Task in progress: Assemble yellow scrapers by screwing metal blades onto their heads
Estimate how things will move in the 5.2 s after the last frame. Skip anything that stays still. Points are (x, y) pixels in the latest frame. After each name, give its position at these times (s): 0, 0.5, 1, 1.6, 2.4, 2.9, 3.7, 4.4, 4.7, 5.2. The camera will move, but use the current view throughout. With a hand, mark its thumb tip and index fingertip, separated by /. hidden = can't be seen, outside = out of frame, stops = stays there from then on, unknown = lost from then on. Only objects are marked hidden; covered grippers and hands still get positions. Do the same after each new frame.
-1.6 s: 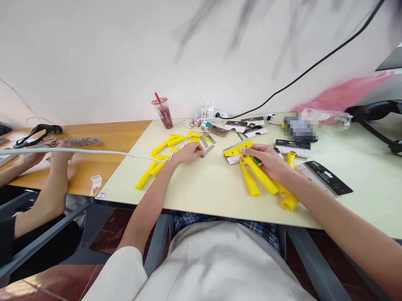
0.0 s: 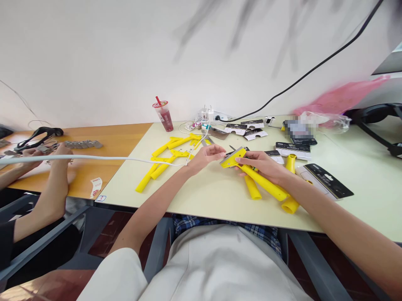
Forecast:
yellow scraper with metal blade: (254, 175) (253, 174) (252, 175) (250, 178) (250, 170) (257, 159) (253, 156) (233, 155) (221, 151) (212, 153)
green and yellow screwdriver: (254, 168) (254, 169) (253, 169) (246, 164) (250, 155) (268, 146) (266, 148) (250, 154) (264, 139) (247, 140)
left hand: (226, 155)/(224, 153) (196, 155)/(196, 156) (209, 152)/(205, 154) (237, 160)/(233, 161) (228, 154)/(232, 146) (248, 159)/(255, 137) (261, 144)/(257, 135) (234, 135)/(222, 140) (227, 136)/(216, 135) (218, 138)/(210, 137)
right hand: (234, 161)/(237, 160) (234, 161)/(235, 160) (234, 162)/(233, 161) (233, 173)/(234, 168) (237, 155)/(236, 153) (253, 141)/(252, 141) (258, 141)/(247, 135) (242, 150)/(232, 143) (257, 138)/(263, 131) (235, 137)/(240, 141)

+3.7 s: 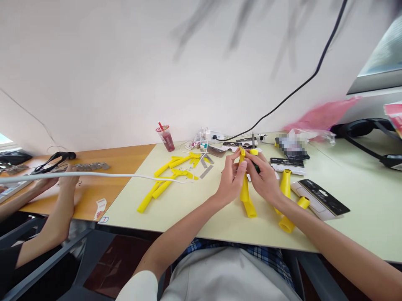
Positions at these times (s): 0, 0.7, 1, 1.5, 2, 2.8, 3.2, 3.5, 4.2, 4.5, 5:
yellow scraper with metal blade: (244, 174) (228, 173) (216, 170) (208, 172) (178, 159) (177, 160) (179, 160) (179, 161) (198, 177) (206, 183) (209, 186)
green and yellow screwdriver: (256, 166) (243, 172) (253, 158) (239, 159) (206, 157) (199, 156) (198, 157) (196, 157) (225, 150) (232, 148) (224, 154)
left hand: (248, 163)/(245, 155) (227, 155)/(217, 159) (219, 157)/(211, 155) (211, 159)/(206, 157) (175, 145)/(171, 148) (175, 147)/(171, 149) (176, 147)/(172, 150) (176, 148)/(172, 150) (203, 162)/(199, 162) (214, 172)/(210, 171) (218, 177)/(213, 174)
right hand: (246, 160)/(238, 155) (234, 168)/(225, 162) (246, 157)/(252, 151) (228, 157)/(234, 159) (202, 161)/(205, 161) (195, 161)/(198, 160) (194, 162)/(198, 161) (192, 162)/(196, 161) (220, 158)/(224, 155) (226, 156)/(230, 152) (220, 161)/(223, 159)

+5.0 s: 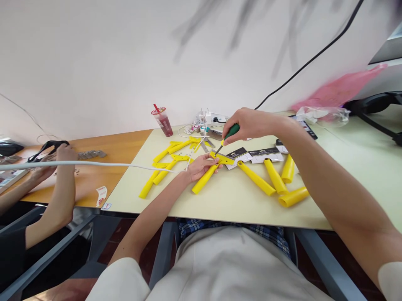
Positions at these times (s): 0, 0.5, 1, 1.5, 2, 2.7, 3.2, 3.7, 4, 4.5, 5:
green and yellow screwdriver: (228, 135) (228, 136) (227, 136) (228, 136) (228, 137) (227, 138) (219, 141) (213, 139) (211, 134) (209, 134) (207, 140)
left hand: (220, 160)/(215, 158) (221, 161)/(216, 159) (221, 161)/(216, 159) (221, 161)/(217, 159) (221, 161)/(217, 160) (222, 162)/(218, 161) (223, 163)/(218, 162) (222, 159)/(217, 159) (221, 156)/(216, 158) (215, 150)/(213, 156) (215, 155)/(213, 156)
right hand: (224, 144)/(226, 142) (225, 144)/(227, 143) (225, 145)/(226, 144) (225, 145)/(226, 143) (224, 145)/(225, 144) (223, 148)/(226, 146) (215, 150)/(214, 144) (207, 147)/(206, 137) (211, 140)/(204, 137) (209, 139)/(199, 133) (209, 143)/(198, 138)

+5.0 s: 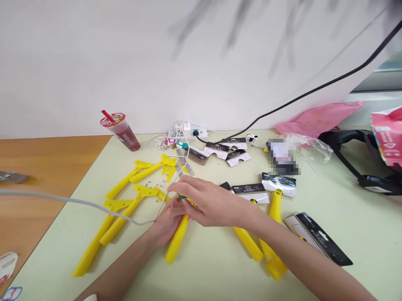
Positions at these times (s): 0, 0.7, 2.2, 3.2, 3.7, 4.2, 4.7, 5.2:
yellow scraper with metal blade: (183, 224) (183, 221) (185, 217) (183, 215) (184, 216) (184, 217) (185, 218) (189, 221)
green and yellow screwdriver: (183, 196) (183, 191) (191, 190) (188, 193) (187, 193) (188, 189) (186, 191) (193, 194)
left hand: (194, 208)/(191, 203) (195, 209)/(185, 201) (196, 209)/(185, 201) (194, 207)/(183, 199) (194, 207)/(184, 198) (196, 208)/(184, 199) (196, 210)/(185, 199) (200, 213)/(191, 201)
right hand: (185, 200)/(168, 195) (181, 196)/(171, 188) (184, 197)/(182, 189) (183, 202)/(177, 193) (184, 202)/(178, 190) (180, 203)/(174, 181) (179, 206)/(172, 182) (183, 211)/(180, 182)

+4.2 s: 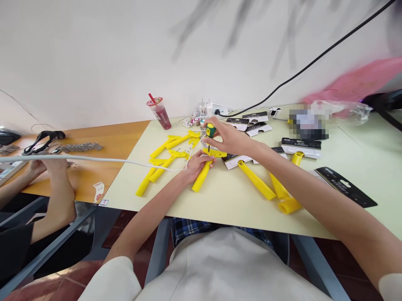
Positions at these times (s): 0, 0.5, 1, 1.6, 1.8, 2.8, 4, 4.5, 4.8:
yellow scraper with metal blade: (207, 166) (207, 167) (210, 168) (213, 171) (214, 171) (209, 167) (213, 163) stops
green and yellow screwdriver: (210, 133) (209, 136) (214, 126) (185, 125) (186, 125) (229, 107) (226, 127) stops
left hand: (216, 158)/(207, 154) (216, 159)/(208, 155) (219, 160)/(213, 155) (220, 162)/(215, 158) (220, 162)/(215, 159) (218, 159)/(213, 155) (222, 153)/(216, 150) stops
right hand: (205, 141)/(200, 128) (204, 146)/(199, 130) (207, 138)/(205, 120) (181, 132)/(180, 121) (183, 133)/(181, 122) (218, 119)/(224, 95) (219, 137)/(215, 120) stops

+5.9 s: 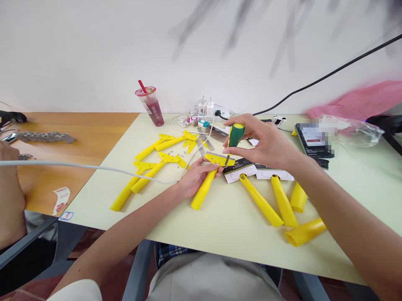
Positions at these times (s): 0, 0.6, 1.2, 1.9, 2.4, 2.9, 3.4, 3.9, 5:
green and yellow screwdriver: (234, 139) (242, 130) (241, 132) (240, 135) (239, 136) (234, 141) (237, 138) (237, 133) (238, 137)
left hand: (220, 166)/(215, 160) (221, 165)/(214, 160) (221, 166)/(215, 160) (221, 166)/(214, 160) (221, 166)/(214, 160) (221, 164)/(211, 160) (219, 162)/(210, 159) (216, 159)/(208, 157) (216, 160)/(207, 157)
right hand: (224, 152)/(222, 127) (230, 143)/(233, 118) (230, 146)/(233, 120) (229, 148)/(228, 124) (228, 150)/(226, 125) (228, 151)/(220, 134) (229, 148)/(222, 137) (234, 140)/(223, 131) (229, 146)/(229, 137)

